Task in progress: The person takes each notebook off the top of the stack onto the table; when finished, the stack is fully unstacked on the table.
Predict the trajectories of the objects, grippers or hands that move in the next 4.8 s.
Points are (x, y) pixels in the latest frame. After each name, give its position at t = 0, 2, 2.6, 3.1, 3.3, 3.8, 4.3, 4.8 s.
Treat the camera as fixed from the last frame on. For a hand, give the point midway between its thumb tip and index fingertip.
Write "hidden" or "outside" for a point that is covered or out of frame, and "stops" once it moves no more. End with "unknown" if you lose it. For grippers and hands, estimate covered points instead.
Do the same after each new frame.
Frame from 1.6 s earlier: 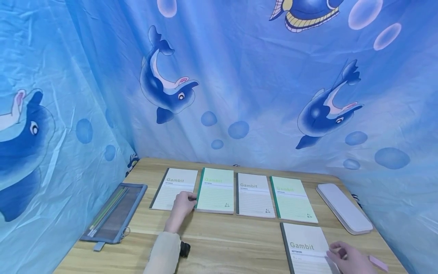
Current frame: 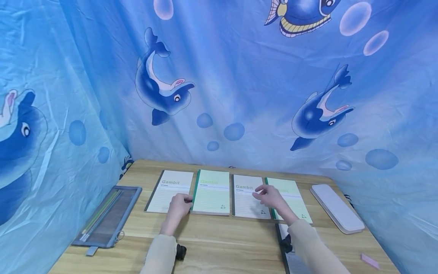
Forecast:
green Gambit notebook: (211, 191) (211, 191) (212, 191) (214, 192) (218, 192) (226, 194) (232, 198) (241, 206)
right hand: (251, 195) (221, 198) (224, 196) (227, 195) (229, 195) (237, 195) (245, 199) (254, 208)

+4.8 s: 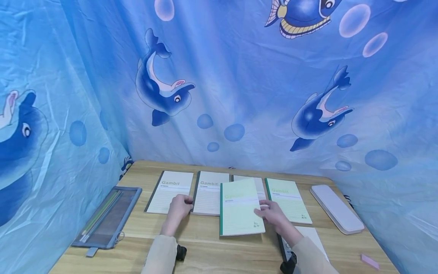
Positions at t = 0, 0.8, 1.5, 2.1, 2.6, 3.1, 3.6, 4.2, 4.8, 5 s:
green Gambit notebook: (241, 207) (253, 227) (259, 245) (258, 251) (257, 252) stops
right hand: (254, 209) (267, 230) (276, 253) (273, 263) (274, 265) (274, 266) (274, 263) (271, 234) (253, 210) (245, 203)

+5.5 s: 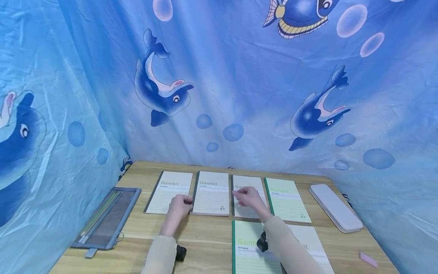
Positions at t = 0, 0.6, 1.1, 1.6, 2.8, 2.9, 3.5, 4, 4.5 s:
cream Gambit notebook with dark spine: (211, 193) (211, 193) (211, 193) (212, 192) (218, 195) (219, 196) (220, 210) (220, 227) (219, 238)
right hand: (231, 195) (221, 199) (221, 201) (223, 199) (229, 199) (230, 201) (232, 216) (233, 232) (233, 248)

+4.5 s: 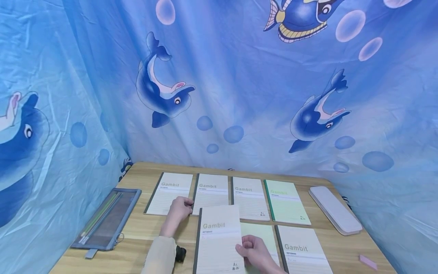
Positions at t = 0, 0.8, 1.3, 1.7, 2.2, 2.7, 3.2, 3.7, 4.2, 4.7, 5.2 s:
cream Gambit notebook with dark spine: (219, 239) (210, 249) (207, 249) stops
right hand: (233, 249) (225, 262) (222, 265) (222, 266) (222, 268) (224, 258) (228, 234) (226, 209) (224, 202) stops

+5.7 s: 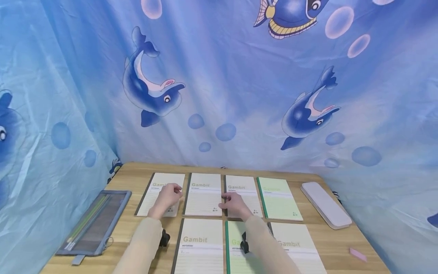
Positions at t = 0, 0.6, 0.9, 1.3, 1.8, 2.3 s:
left hand: (176, 193) (185, 195) (185, 196) (184, 196) (180, 195) (175, 190)

